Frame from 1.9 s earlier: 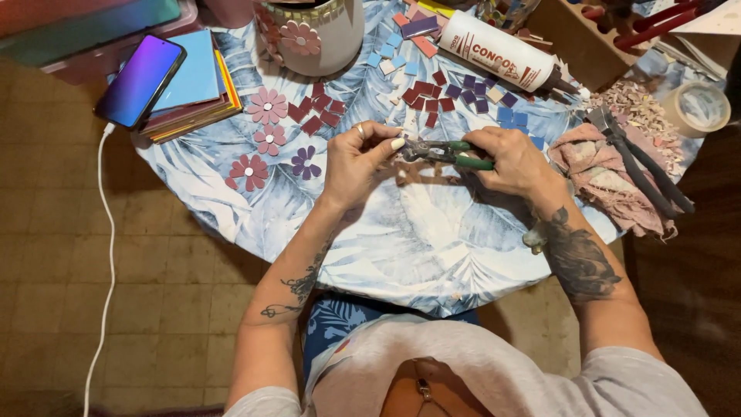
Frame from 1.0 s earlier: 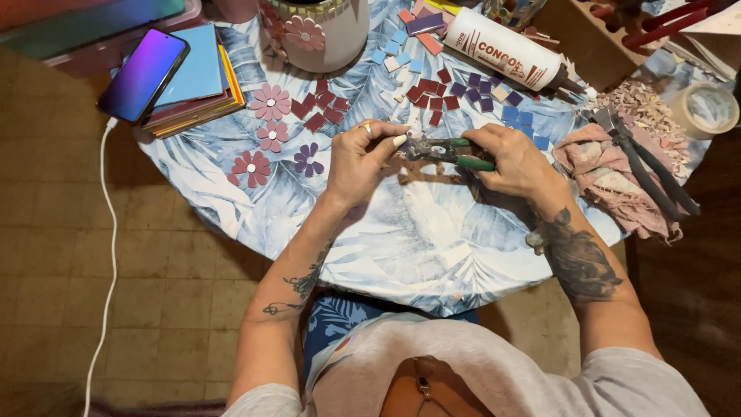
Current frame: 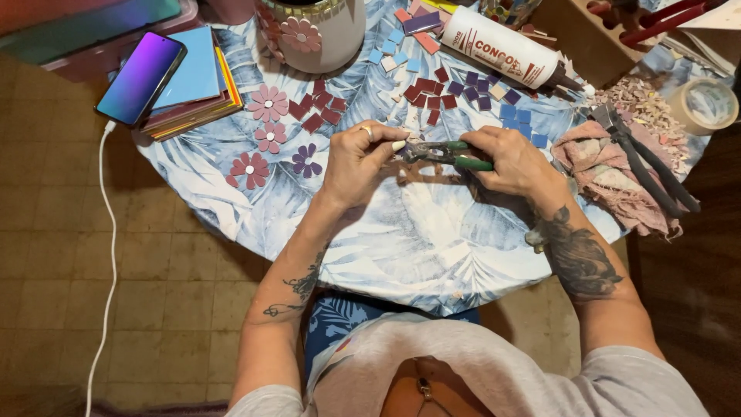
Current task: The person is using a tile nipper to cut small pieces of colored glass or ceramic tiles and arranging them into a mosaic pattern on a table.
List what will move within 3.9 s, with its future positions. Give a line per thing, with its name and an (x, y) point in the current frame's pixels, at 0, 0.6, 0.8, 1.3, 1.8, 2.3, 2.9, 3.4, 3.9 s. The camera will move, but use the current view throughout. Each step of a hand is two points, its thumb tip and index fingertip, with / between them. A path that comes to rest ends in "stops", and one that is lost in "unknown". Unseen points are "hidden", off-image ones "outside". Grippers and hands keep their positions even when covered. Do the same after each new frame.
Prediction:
left hand: (397, 144)/(406, 136) (396, 139)/(394, 154) (396, 139)/(396, 154) (391, 140)/(395, 159) (398, 142)/(399, 157) (394, 142)/(399, 158) (396, 141)/(402, 157) stops

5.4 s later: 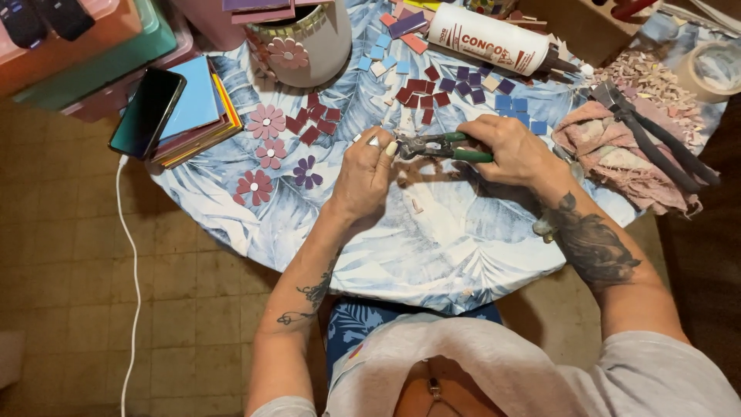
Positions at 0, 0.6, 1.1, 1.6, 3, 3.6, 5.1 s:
green-handled tile nipper: (443, 146) (444, 147) (458, 125) (458, 120) (398, 108) stops
purple petal-shaped tile piece: (399, 141) (400, 142) (395, 132) (380, 117) (313, 160) (307, 159) (300, 157)
left hand: (390, 142)/(394, 160) (390, 146)/(394, 162) (391, 135)/(398, 145) (379, 128)/(384, 112) (285, 208)/(277, 177) (253, 199)/(247, 180) (256, 198)/(255, 180)
right hand: (464, 154)/(459, 136) (468, 151)/(466, 144) (474, 140)/(467, 118) (479, 136)/(470, 113) (320, 159)/(316, 151) (316, 159)/(315, 151) (302, 147)/(297, 143)

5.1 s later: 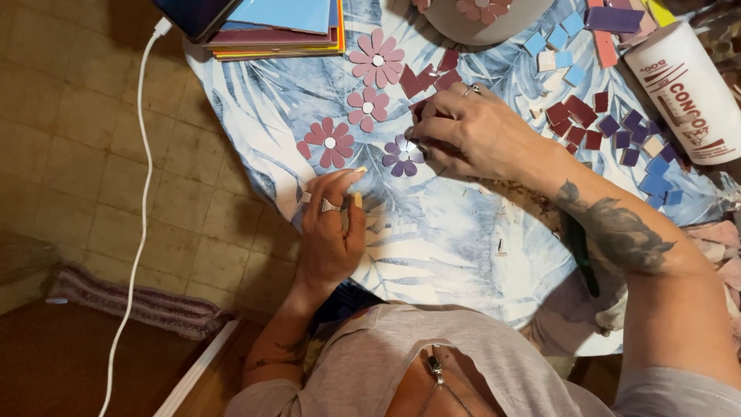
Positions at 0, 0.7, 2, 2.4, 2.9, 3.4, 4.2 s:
left hand: (353, 197)/(362, 175) (354, 196)/(363, 176) (379, 192)/(381, 172) (377, 191)/(380, 172) (378, 190)/(380, 173) (378, 191)/(378, 173) (389, 201)/(392, 189)
right hand: (426, 145)/(420, 134) (428, 146)/(423, 137) (426, 159)/(434, 141) (423, 156)/(433, 138) (424, 152)/(429, 135) (425, 156)/(429, 137) (415, 173)/(413, 155)

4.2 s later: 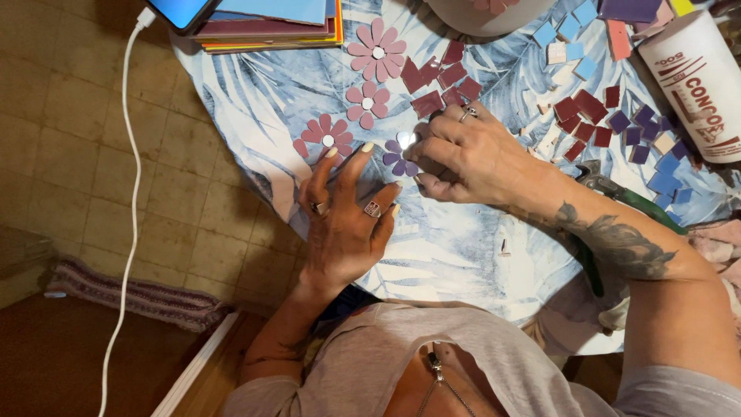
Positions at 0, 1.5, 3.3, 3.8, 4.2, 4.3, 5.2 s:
green-handled tile nipper: (610, 191) (610, 191) outside (740, 244) (706, 242) (698, 251) (600, 266)
long purple tile strip: hidden hidden hidden hidden hidden outside (541, 264)
left hand: (391, 205)/(395, 192) (392, 208)/(373, 216) unknown
right hand: (419, 174)/(417, 156) (508, 178)/(505, 169) (737, 266)/outside (699, 274)/(693, 231) (670, 262)/(673, 249) (668, 264)/(671, 232) (618, 294)/(608, 261)

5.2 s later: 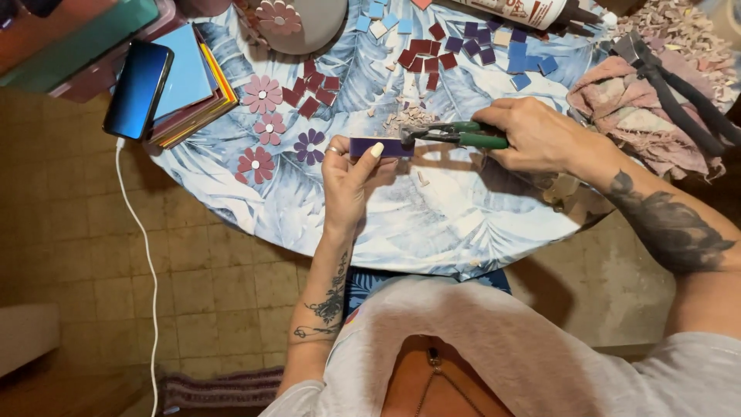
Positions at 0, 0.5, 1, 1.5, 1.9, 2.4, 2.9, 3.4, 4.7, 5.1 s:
green-handled tile nipper: (454, 134) (452, 137) (451, 138) (452, 140) (487, 96) (484, 84) (535, 65) (520, 75) (449, 140) (450, 141)
short purple tile strip: outside outside outside outside outside outside outside hidden (385, 163) (387, 163)
left hand: (378, 146)/(367, 145) (379, 147)/(368, 148) (379, 149)/(369, 150) (380, 151)/(367, 151) outside outside outside (412, 37)/(410, 23) (385, 164)/(390, 152) (386, 166)/(391, 155)
right hand: (494, 152)/(478, 133) (493, 149)/(481, 139) (492, 150)/(480, 141) (490, 151)/(479, 137) (499, 137)/(493, 102) (486, 123)/(482, 91) (514, 105)/(497, 91) (516, 111)/(509, 91) (494, 151)/(478, 130) (497, 151)/(480, 132)

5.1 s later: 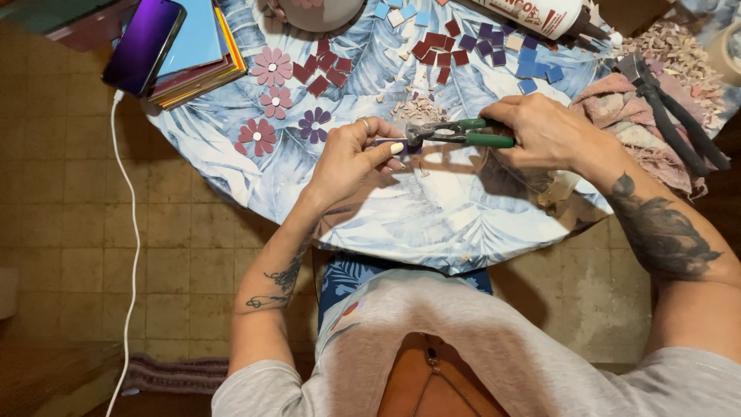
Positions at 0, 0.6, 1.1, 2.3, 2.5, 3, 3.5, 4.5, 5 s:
green-handled tile nipper: (459, 132) (461, 134) (460, 135) (533, 122) (524, 105) (443, 92) (463, 74) (477, 59) (484, 72)
small purple square tile piece: hidden hidden hidden hidden hidden hidden (405, 64) (453, 108) (435, 100)
left hand: (395, 147)/(401, 138) (393, 143)/(393, 126) (393, 150)/(395, 125) outside (405, 63)/(399, 18) (349, 122)/(333, 96) (398, 52)/(389, 25) (448, 115)/(457, 82) (437, 109)/(441, 88)
right hand: (502, 148)/(487, 128) (501, 152)/(498, 141) (500, 153)/(497, 140) (530, 169)/(527, 141) (512, 154)/(510, 148) (429, 141)/(421, 142) (473, 107)/(470, 79) (458, 101)/(460, 83) (475, 103)/(471, 76)

